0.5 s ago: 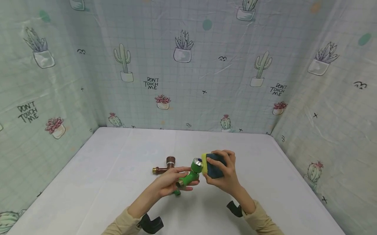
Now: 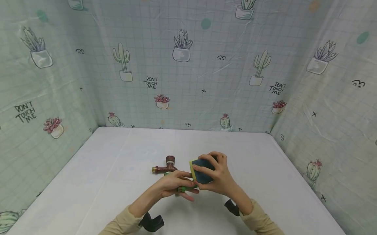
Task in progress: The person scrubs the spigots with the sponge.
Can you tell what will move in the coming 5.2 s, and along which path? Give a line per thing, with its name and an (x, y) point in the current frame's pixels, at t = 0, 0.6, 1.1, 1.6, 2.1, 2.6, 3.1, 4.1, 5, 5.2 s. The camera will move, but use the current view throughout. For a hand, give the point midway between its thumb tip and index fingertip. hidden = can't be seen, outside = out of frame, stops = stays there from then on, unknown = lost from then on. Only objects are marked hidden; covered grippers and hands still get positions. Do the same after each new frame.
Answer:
green spigot: (190, 186) (197, 182) (198, 183) (195, 180) (189, 180) (189, 177) (192, 178) (192, 178) (187, 171) (185, 167)
yellow and dark blue sponge: (203, 171) (207, 167) (208, 166) (207, 166) (208, 168) (206, 166) (204, 162) (210, 160) (219, 160) (222, 160)
left hand: (196, 182) (194, 181) (194, 182) (193, 178) (191, 174) (191, 171) (193, 171) (192, 173) (187, 167) (183, 164)
right hand: (194, 174) (200, 168) (201, 168) (200, 168) (199, 171) (197, 169) (197, 163) (201, 162) (211, 160) (214, 160)

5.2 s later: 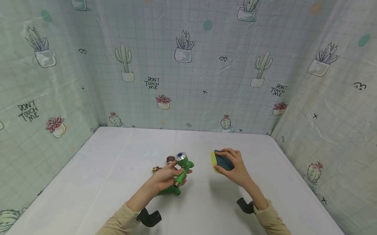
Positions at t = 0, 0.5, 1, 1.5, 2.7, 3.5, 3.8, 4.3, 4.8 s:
green spigot: (185, 168) (182, 165) (187, 155) (197, 158) (201, 169) stops
yellow and dark blue sponge: (223, 161) (230, 168) (232, 169) (233, 169) (231, 169) (228, 169) (228, 170) (230, 168) hidden
left hand: (183, 165) (178, 162) (184, 144) (194, 148) (198, 156) (194, 147) (188, 148) (171, 154) unknown
right hand: (215, 161) (222, 167) (225, 168) (225, 167) (223, 167) stops

